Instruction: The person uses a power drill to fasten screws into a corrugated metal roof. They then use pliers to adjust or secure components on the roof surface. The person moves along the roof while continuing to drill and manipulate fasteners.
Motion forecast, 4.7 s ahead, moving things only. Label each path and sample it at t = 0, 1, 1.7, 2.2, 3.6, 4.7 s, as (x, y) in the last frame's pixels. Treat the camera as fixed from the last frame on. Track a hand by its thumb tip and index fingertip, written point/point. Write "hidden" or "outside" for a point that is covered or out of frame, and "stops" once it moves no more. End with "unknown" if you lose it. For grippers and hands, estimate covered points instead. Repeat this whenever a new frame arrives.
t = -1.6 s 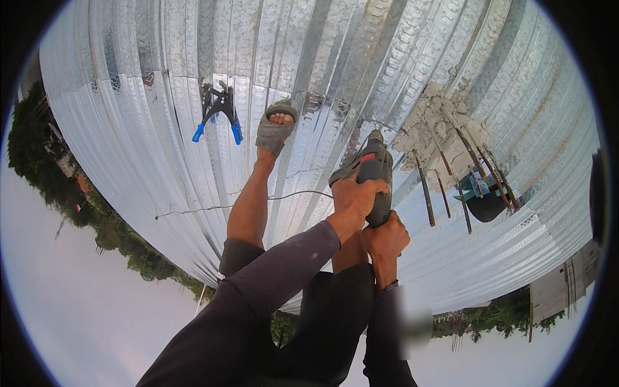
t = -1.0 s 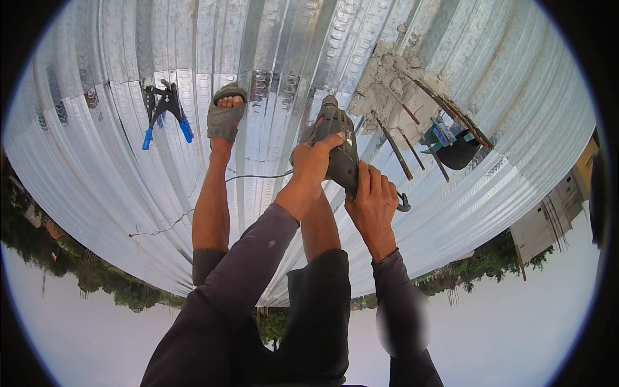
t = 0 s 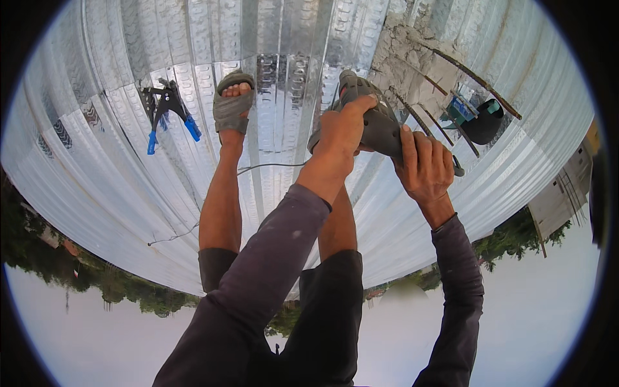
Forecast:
dark gray corded power drill: (372, 120) (373, 118) (391, 112) (391, 122) (385, 124) (406, 115)
left hand: (370, 96)/(364, 117) (377, 111)/(360, 127) (412, 114)/(378, 120) (406, 120)/(389, 126) (384, 102)/(376, 109) (403, 93)/(404, 108)
right hand: (407, 144)/(406, 123) (399, 165)/(401, 119) (386, 163)/(403, 139) (389, 173)/(400, 158) (379, 172)/(397, 151) (398, 158)/(404, 149)

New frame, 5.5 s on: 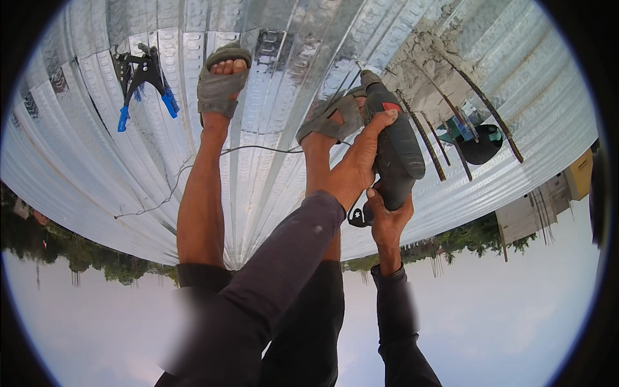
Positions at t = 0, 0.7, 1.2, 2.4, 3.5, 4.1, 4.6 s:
dark gray corded power drill: (395, 140) (409, 141) (405, 139) (370, 148) (330, 244) (294, 264) (250, 272)
black drill power cord: (240, 147) (240, 147) (240, 147) (240, 147) (128, 238) (168, 212) (149, 221)
left hand: (392, 110)/(403, 125) (417, 120)/(415, 135) (405, 116)/(411, 128) (351, 123)/(369, 127) (103, 226)/(109, 217) (176, 269)/(176, 261) (171, 268)/(173, 262)
right hand: (371, 190)/(385, 181) (393, 187)/(397, 182) (388, 191)/(400, 177) (347, 198)/(384, 179) (310, 284)/(345, 260) (288, 284)/(297, 274) (253, 293)/(262, 284)

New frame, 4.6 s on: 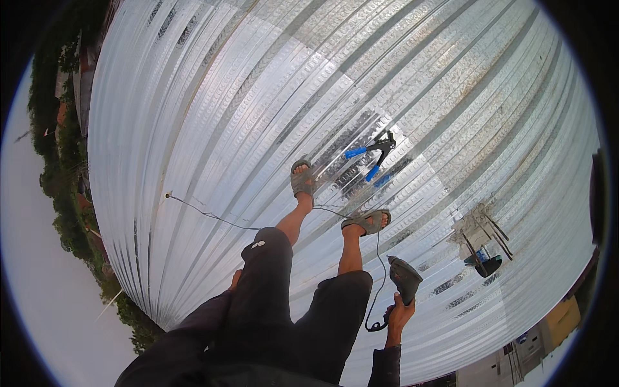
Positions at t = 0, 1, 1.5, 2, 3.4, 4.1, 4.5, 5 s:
dark gray corded power drill: (404, 279) (317, 152) (232, 102) (150, 116) (131, 142) (128, 136) (129, 139) (110, 152)
black drill power cord: (242, 227) (245, 230) (219, 229) (191, 220) (158, 210) (150, 207) (152, 216) (166, 229)
left hand: (257, 274)/(256, 273) (273, 276)/(279, 280) (238, 243)/(244, 247) (176, 227)/(182, 227) (147, 178)/(149, 180) (148, 182)/(151, 182) (152, 187)/(153, 187) (154, 236)/(155, 239)
right hand: (396, 296)/(402, 292) (322, 166)/(331, 166) (229, 111)/(241, 109) (143, 118)/(147, 116) (119, 147)/(122, 141) (117, 144)/(120, 138) (121, 144)/(124, 138) (107, 154)/(108, 148)

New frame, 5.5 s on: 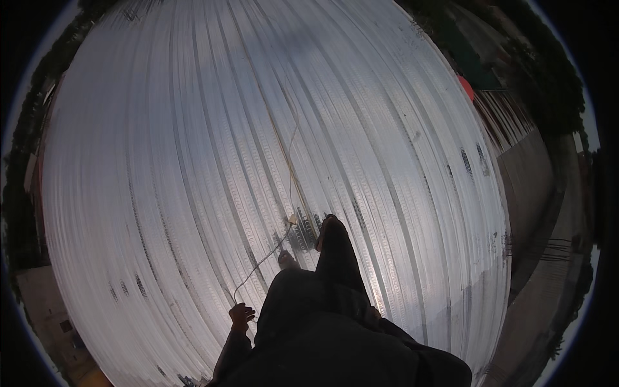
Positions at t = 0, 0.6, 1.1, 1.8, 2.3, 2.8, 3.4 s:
dark gray corded power drill: (379, 273) (391, 250) (406, 254) (394, 210) (314, 257) (263, 240) (256, 204)
black drill power cord: (237, 290) hidden hidden (403, 247) (337, 295) (321, 314) (289, 333)
cream extension socket with yellowish cable: (293, 220) hidden hidden hidden hidden hidden (306, 239)
left hand: (242, 303)/(245, 303) (279, 180)/(282, 183) (333, 157)/(331, 154) (424, 126)/(423, 128) (396, 176)/(395, 178) (387, 190)/(390, 189) (390, 240)/(392, 240)
right hand: (359, 315)/(362, 311) (387, 258)/(390, 260) (397, 251)/(399, 261) (389, 211)/(389, 219) (311, 250)/(307, 257) (265, 233)/(258, 233) (261, 192)/(253, 192)

